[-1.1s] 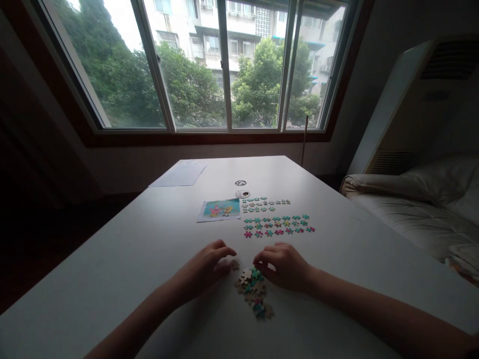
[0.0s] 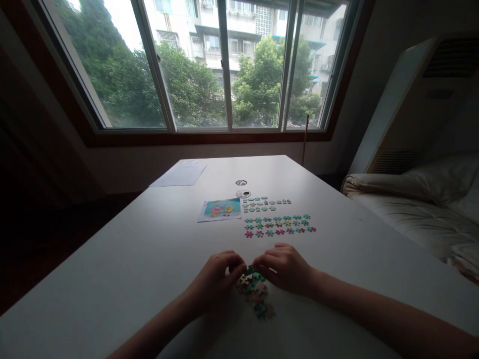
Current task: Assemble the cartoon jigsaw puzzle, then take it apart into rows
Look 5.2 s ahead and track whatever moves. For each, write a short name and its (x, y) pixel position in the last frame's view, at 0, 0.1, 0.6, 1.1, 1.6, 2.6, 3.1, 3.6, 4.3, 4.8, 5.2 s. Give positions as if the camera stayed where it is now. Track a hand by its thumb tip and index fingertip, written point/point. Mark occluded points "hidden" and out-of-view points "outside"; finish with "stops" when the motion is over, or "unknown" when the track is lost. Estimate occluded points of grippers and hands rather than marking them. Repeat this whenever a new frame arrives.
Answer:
teal jigsaw edge piece: (249, 268) (251, 268) (284, 213) (284, 213) (281, 208) stops
green jigsaw piece: hidden hidden hidden hidden hidden (248, 272) (255, 267) (253, 261) (284, 216) (286, 214) (285, 205)
left hand: (246, 267)/(244, 275) (246, 265)/(245, 272) (238, 266)/(245, 269) (235, 268)/(242, 272) (233, 265)/(239, 270) (243, 269)/(247, 275) (251, 267)/(252, 272) (250, 262)/(248, 269) (241, 261)/(242, 267) (242, 265)/(243, 271) (236, 262)/(239, 267)
right hand: (258, 270)/(256, 270) (259, 266)/(258, 266) (291, 216)/(290, 215) (290, 216)/(288, 214) (285, 208)/(285, 210) (262, 271)/(261, 267) (257, 269)/(259, 266) (257, 272)/(256, 260) (287, 221)/(287, 213) (289, 220)/(289, 213) (288, 209)/(289, 205)

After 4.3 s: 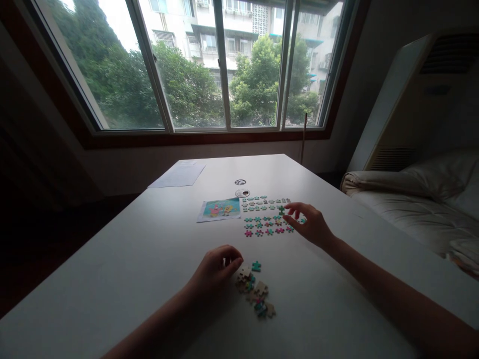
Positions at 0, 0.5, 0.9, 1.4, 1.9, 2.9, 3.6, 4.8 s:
bright turquoise jigsaw piece: (257, 266) (257, 266) (257, 266) (257, 266) (257, 266) (257, 265) (250, 254) (281, 211)
green jigsaw piece: (281, 210) (283, 209) (284, 201) stops
left hand: (240, 259)/(241, 265) (240, 262)/(242, 268) (235, 259)/(237, 264) (233, 257)/(235, 262) (236, 257)/(239, 263) (242, 262)/(245, 266) (248, 257)/(247, 262) (247, 278)/(243, 274)
right hand: (286, 217)/(286, 210) (288, 217)/(287, 210) (287, 206)/(288, 201) (286, 206)/(286, 204) (293, 212)/(292, 212) (262, 272)/(258, 262) (255, 265)/(256, 251) (286, 217)/(286, 212)

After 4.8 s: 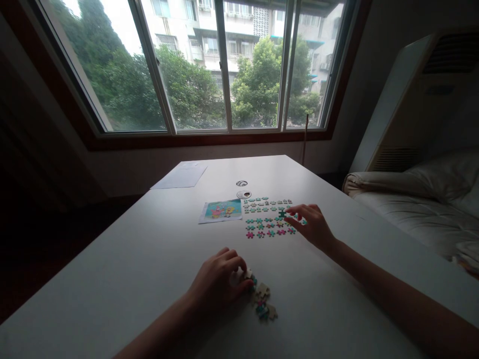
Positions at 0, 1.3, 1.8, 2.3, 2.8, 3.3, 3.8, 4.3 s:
bright turquoise jigsaw piece: (282, 213) (268, 196) stops
green jigsaw edge piece: (246, 274) (232, 258) (237, 253) (242, 254) (248, 260) (247, 250) (257, 232) (274, 209)
left hand: (248, 281)/(244, 277) (230, 257)/(230, 266) (237, 249)/(237, 261) (243, 262)/(241, 271) (246, 262)/(243, 268) (246, 253)/(244, 259) (245, 265)/(245, 263) (244, 285)/(246, 276)
right hand: (287, 220)/(287, 214) (269, 197)/(270, 195) (250, 260)/(252, 257) (248, 252)/(248, 255) (253, 256)/(253, 255) (254, 255)/(255, 253) (264, 234)/(263, 235) (281, 211)/(280, 211)

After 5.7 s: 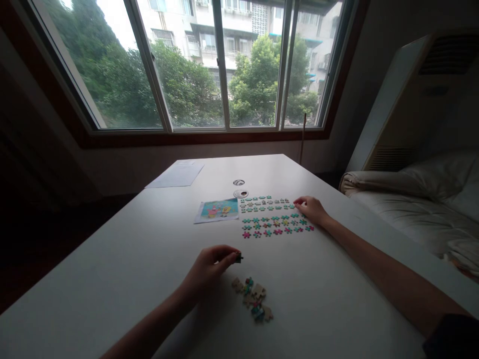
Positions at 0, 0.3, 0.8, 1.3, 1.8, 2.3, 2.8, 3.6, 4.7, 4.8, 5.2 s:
dark multicolored jigsaw piece: (239, 257) (240, 254) (245, 255) (257, 228) (269, 214) (271, 200) (294, 199) hidden (294, 199) stops
dark green patterned jigsaw piece: (237, 284) (237, 284) (237, 284) (237, 284) (237, 284) (241, 285) (239, 276) (240, 269) (253, 235) (261, 223) (277, 209)
left hand: (238, 255)/(241, 256) (240, 252)/(242, 253) (244, 255)/(245, 256) (235, 255)/(238, 256) (235, 278)/(244, 280) (235, 290)/(245, 293) (233, 281)/(241, 282) (237, 268)/(240, 276) (240, 252)/(238, 254) (238, 254)/(238, 256) (238, 270)/(242, 275)
right hand: (296, 205)/(294, 205) (266, 230)/(264, 231) (251, 259)/(251, 255) (265, 230)/(264, 230) (275, 215)/(274, 214) (277, 201)/(276, 201) (297, 198)/(297, 199) (278, 208)/(277, 209) (256, 244)/(257, 233) (265, 230)/(265, 221) (280, 216)/(281, 207)

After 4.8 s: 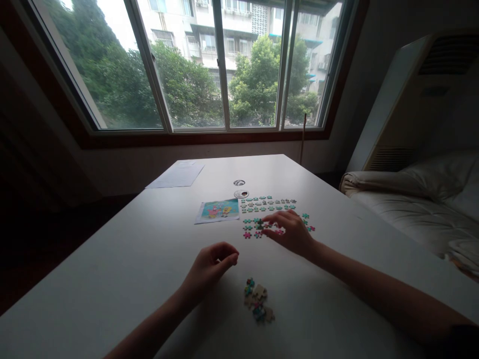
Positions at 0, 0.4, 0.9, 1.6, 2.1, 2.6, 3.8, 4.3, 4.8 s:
dark green patterned jigsaw piece: (260, 225) (276, 212) (293, 195) (296, 199) (298, 200) stops
teal patterned jigsaw piece: (251, 283) (251, 283) (244, 281) (247, 278) (248, 281) (250, 278) (250, 276) (251, 264) (254, 261)
left hand: (238, 255)/(238, 257) (238, 271)/(242, 277) (237, 282)/(248, 282) (239, 278)/(249, 278) (242, 289)/(253, 281) (242, 281)/(248, 278) (242, 277)/(250, 276) (244, 266)/(245, 268) (250, 264)/(249, 264)
right hand: (264, 232)/(264, 223) (279, 218)/(280, 209) (294, 200)/(296, 196) (298, 201)/(297, 199) (284, 215)/(282, 214) (264, 267)/(258, 266) (256, 281)/(253, 275) (257, 269)/(255, 263) (260, 261)/(259, 260)

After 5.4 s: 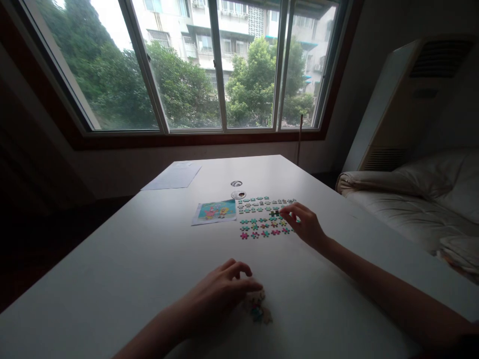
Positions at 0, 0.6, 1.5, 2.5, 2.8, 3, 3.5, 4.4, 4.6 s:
teal patterned jigsaw piece: (275, 213) (277, 211) (309, 223) (311, 219) (311, 219) (311, 219) (311, 219) hidden hidden
teal-green jigsaw piece: hidden (253, 288) (247, 282) (248, 256) (250, 268) (249, 263) (248, 260) (275, 217) (276, 216)
left hand: (244, 290)/(264, 292) (243, 291)/(259, 287) (239, 282)/(249, 280) (246, 260)/(246, 269) (246, 267)/(245, 272) (245, 265)/(243, 272) (248, 263)/(243, 272) (236, 279)/(245, 280) (234, 278)/(244, 277)
right hand: (284, 215)/(282, 215) (287, 213)/(284, 212) (313, 222)/(313, 223) (254, 261)/(255, 261) (257, 269)/(257, 270) (254, 265)/(254, 261) (251, 270)/(253, 259) (279, 222)/(278, 215) (279, 222)/(278, 216)

